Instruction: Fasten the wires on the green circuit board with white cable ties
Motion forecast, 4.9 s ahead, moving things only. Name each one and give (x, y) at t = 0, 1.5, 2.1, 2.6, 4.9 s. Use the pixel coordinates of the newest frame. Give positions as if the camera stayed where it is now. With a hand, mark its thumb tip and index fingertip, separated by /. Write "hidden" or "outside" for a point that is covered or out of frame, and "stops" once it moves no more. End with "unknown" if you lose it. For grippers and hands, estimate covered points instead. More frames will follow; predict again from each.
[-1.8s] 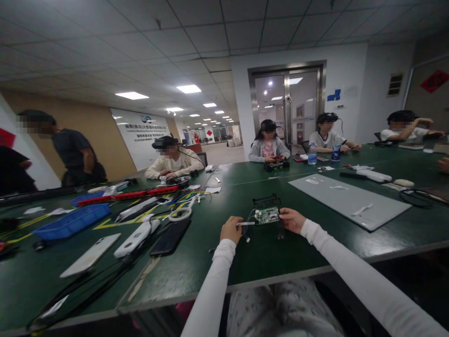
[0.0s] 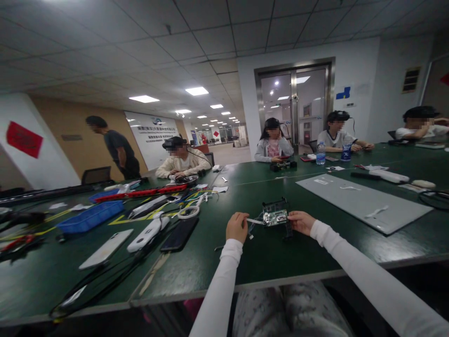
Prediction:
white cable tie: (255, 221) (216, 223) stops
left hand: (245, 220)/(250, 216) (213, 229)/(214, 225) (212, 233)/(213, 230) (247, 224)/(246, 218) (270, 230)/(268, 220)

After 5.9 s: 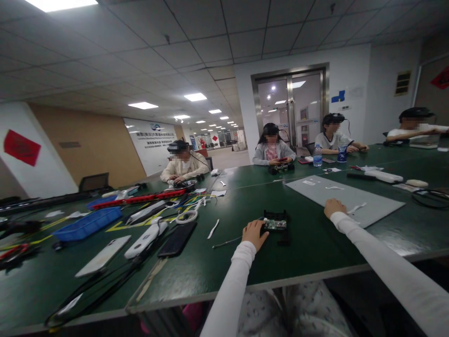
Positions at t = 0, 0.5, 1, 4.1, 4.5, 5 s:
green circuit board on black bracket with wires: (275, 224) (275, 224) (275, 224) (266, 208) (268, 209) (270, 210)
large gray panel: (343, 198) (343, 198) (343, 198) hidden (295, 219) (282, 226)
left hand: (267, 234)/(266, 224) (267, 234)/(265, 223) (267, 234)/(266, 224) (260, 222)/(256, 215) (261, 222)/(257, 215) (263, 224)/(260, 217)

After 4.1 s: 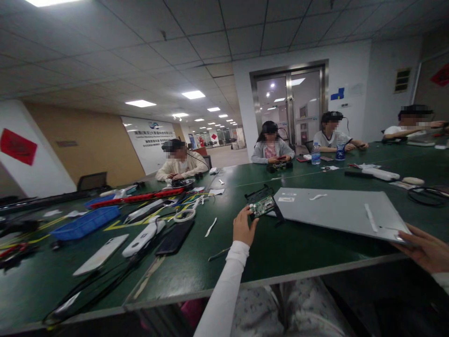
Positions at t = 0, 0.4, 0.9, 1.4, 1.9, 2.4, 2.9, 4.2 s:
green circuit board on black bracket with wires: (262, 206) (264, 207) (265, 209) (266, 209) (266, 209) (268, 212) (276, 226) (274, 228)
large gray panel: hidden (291, 217) (277, 225) (276, 225) (274, 225) (271, 231) stops
white cable tie: (318, 197) (318, 197) hidden hidden hidden hidden hidden (260, 197)
left hand: (256, 220)/(253, 213) (257, 221)/(253, 213) (260, 222)/(256, 215) (260, 223)/(257, 216) (260, 223)/(257, 215) (262, 224)/(260, 217) (268, 237)/(266, 228) (264, 234)/(260, 226)

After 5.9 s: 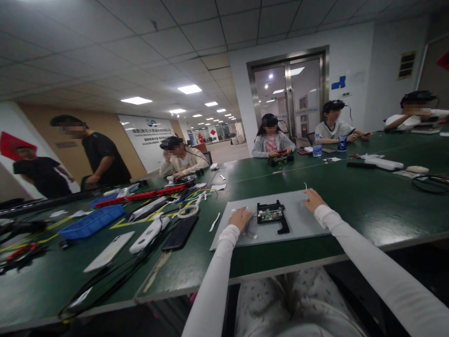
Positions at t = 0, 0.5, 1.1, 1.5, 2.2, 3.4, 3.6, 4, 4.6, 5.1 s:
white cable tie: (306, 186) (314, 182) (324, 177) (297, 180) (265, 195) (253, 211) stops
white cable tie: hidden hidden (304, 204) (274, 188) (253, 216) (254, 226) (254, 226) (254, 230) stops
left hand: (250, 212)/(248, 208) (244, 217)/(241, 211) (244, 223)/(241, 216) (245, 217)/(244, 216) (243, 213)/(240, 211) (243, 218)/(245, 215) (243, 218)/(245, 215) (244, 220)/(246, 218) stops

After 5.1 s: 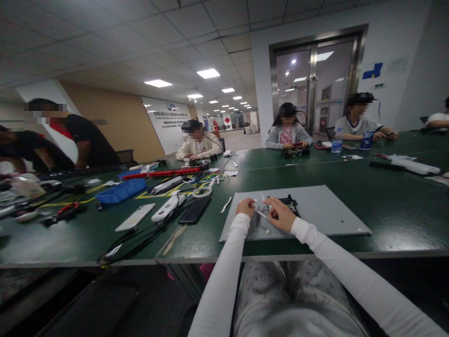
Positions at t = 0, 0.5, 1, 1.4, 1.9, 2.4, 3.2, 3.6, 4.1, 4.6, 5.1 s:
left hand: (253, 208)/(256, 203) (252, 208)/(253, 202) (253, 209)/(253, 202) (255, 209)/(254, 202) (257, 210)/(255, 202) (256, 209)/(255, 202) (263, 211)/(257, 201) (264, 214)/(258, 201) unknown

